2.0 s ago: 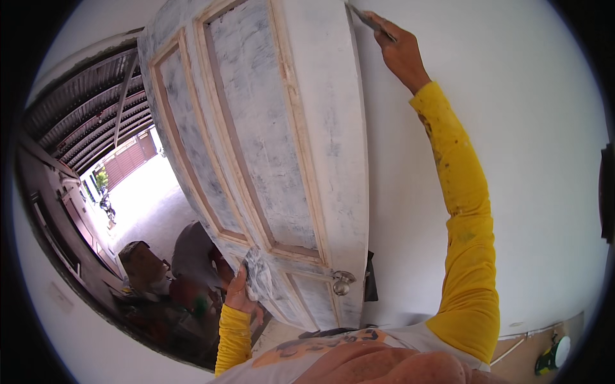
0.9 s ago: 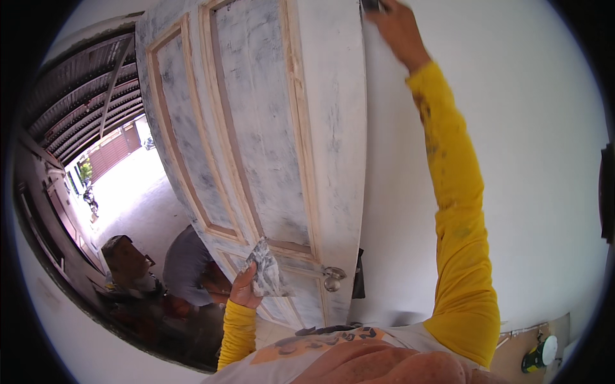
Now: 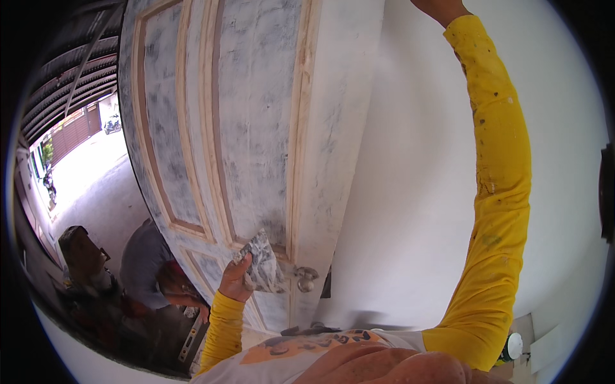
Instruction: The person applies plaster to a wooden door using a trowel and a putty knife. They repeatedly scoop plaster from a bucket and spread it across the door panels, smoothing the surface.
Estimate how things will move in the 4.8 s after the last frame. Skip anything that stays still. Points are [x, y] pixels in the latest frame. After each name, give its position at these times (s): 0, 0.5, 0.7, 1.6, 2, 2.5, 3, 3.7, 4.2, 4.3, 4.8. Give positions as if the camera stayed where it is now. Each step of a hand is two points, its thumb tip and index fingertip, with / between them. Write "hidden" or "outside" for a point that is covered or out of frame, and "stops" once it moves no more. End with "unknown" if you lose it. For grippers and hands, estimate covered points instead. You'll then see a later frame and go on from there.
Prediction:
plaster-covered wide metal scraper blade: [261, 265] [252, 269] [248, 267] [246, 233] [293, 182] [255, 169] [264, 270] [264, 300] [287, 290] [282, 290] [293, 292]
dark metal scraper blade: [359, 33] [340, 47] [359, 56] [421, 91] [367, 177] [333, 230] [446, 118] hidden hidden hidden hidden
left hand: [248, 255]/[256, 244] [239, 260]/[246, 246] [234, 257]/[241, 244] [231, 224]/[239, 204] [271, 167]/[279, 150] [254, 192]/[245, 168] [256, 267]/[255, 253] [253, 297]/[251, 288] [271, 286]/[279, 282] [268, 286]/[276, 280] [281, 285]/[290, 277]
right hand: outside [372, 61]/[346, 43] outside [423, 110]/[419, 95] [376, 194]/[364, 179] [342, 244]/[337, 211] [450, 137]/[456, 114] outside unknown

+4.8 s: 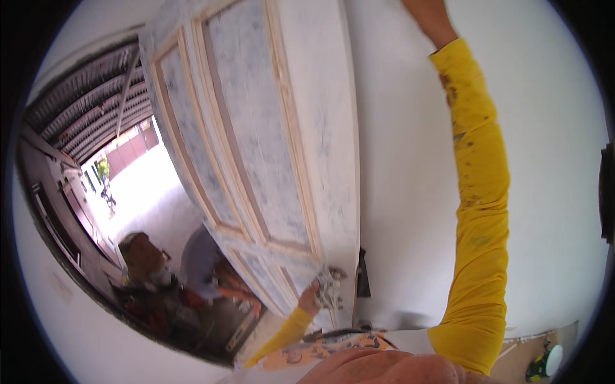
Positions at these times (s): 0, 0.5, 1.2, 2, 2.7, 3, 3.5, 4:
plaster-covered wide metal scraper blade: [329, 288] [323, 298] stops
left hand: [317, 281]/[327, 273] [310, 291]/[320, 285] [311, 292]/[323, 285] stops

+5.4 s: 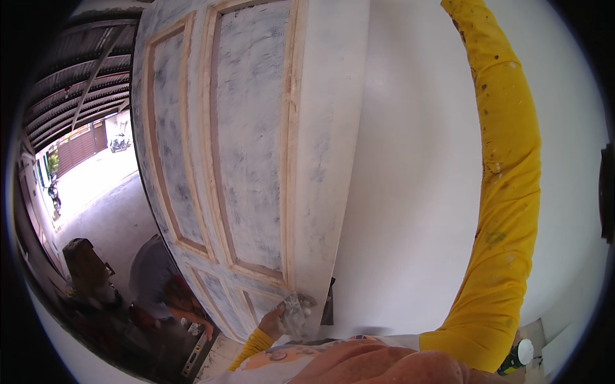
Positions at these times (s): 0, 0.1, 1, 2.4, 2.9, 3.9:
plaster-covered wide metal scraper blade: [295, 316] [294, 317] [296, 317] [340, 150] [256, 69] [126, 243]
dark metal scraper blade: hidden hidden [402, 6] [415, 134] [421, 58] hidden
left hand: [283, 305]/[300, 297] [283, 305]/[300, 298] [283, 306]/[301, 300] [337, 142]/[337, 125] [231, 87]/[229, 51] [114, 268]/[114, 247]
right hand: outside outside outside [425, 161]/[405, 147] [427, 72]/[414, 48] outside

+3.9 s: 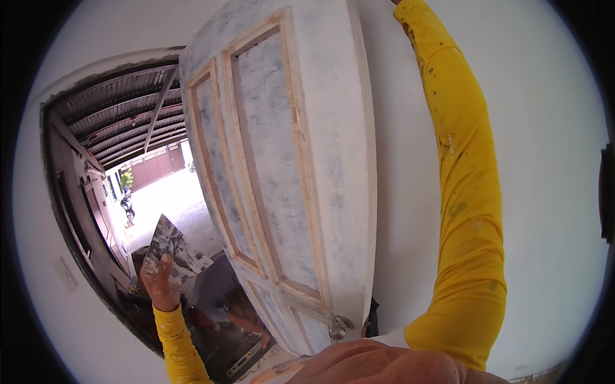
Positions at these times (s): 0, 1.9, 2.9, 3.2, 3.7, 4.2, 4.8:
plaster-covered wide metal scraper blade: [175, 252] [190, 259] [198, 262] [214, 261] [220, 263] [239, 263] [248, 269]
left hand: [163, 270]/[162, 254] [183, 271]/[175, 258] [193, 268]/[186, 258] [206, 269]/[199, 257] [209, 268]/[206, 256] [227, 265]/[229, 253] [239, 271]/[238, 262]

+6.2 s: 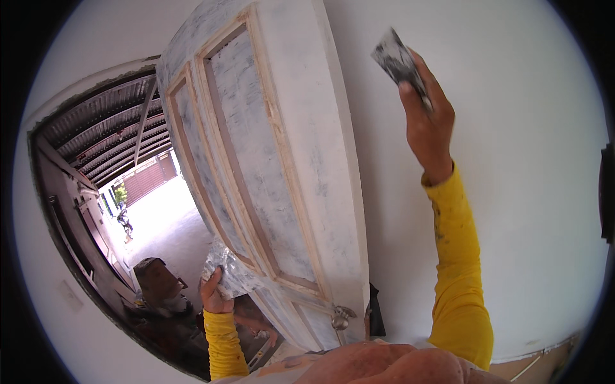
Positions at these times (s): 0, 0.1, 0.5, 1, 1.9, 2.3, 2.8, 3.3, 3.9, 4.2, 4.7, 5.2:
plaster-covered wide metal scraper blade: [229, 271] [234, 270] [255, 273] [251, 279] [262, 276] [260, 278] [275, 285] [294, 287] [382, 326] [417, 334] [416, 335] [426, 336]
dark metal scraper blade: [400, 65] [412, 90] [406, 113] [356, 5] hidden hidden [336, 167] [306, 312] [380, 361] [414, 369] [414, 369] [418, 373]
left hand: [218, 270]/[215, 254] [223, 269]/[221, 253] [246, 271]/[247, 252] [243, 276]/[243, 257] [254, 273]/[257, 258] [250, 275]/[255, 261] [261, 278]/[269, 264] [277, 281]/[286, 269] [340, 325]/[363, 307] [358, 213]/[330, 167] [372, 182]/[343, 135] [386, 216]/[364, 171]
right hand: [407, 83]/[406, 53] [420, 111]/[421, 82] [421, 133]/[411, 109] outside outside outside [337, 190]/[348, 144] [308, 325]/[316, 303] [406, 366]/[396, 346] [435, 376]/[432, 354] [434, 379]/[431, 354] [442, 378]/[442, 356]

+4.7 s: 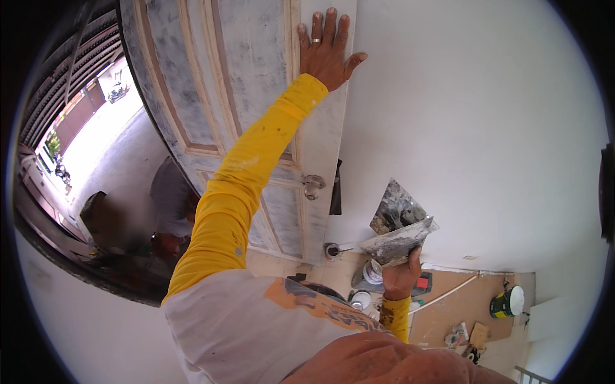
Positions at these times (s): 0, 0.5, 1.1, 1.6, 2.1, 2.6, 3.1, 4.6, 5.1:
plaster-covered wide metal scraper blade: [396, 208] [403, 212] [407, 212] [409, 213] [408, 215] [355, 217] [340, 194] [381, 253] [370, 277]
dark metal scraper blade: [399, 243] [401, 248] [403, 246] [407, 249] [407, 250] [363, 242] [397, 232] [378, 281] [388, 276]
left hand: [366, 61]/[345, 17] [373, 93]/[358, 51] [374, 181]/[364, 141] [360, 199]/[364, 167] [352, 192]/[354, 163] [341, 247]/[349, 226] [327, 207]/[331, 196] [382, 246]/[385, 244] [368, 269]/[368, 274]
right hand: [419, 252]/[411, 229] [425, 251]/[419, 231] [429, 253]/[421, 231] [428, 257]/[421, 236] [427, 255]/[421, 235] [386, 242]/[371, 228] [403, 256]/[411, 235] [384, 284]/[385, 273] [395, 274]/[398, 272]

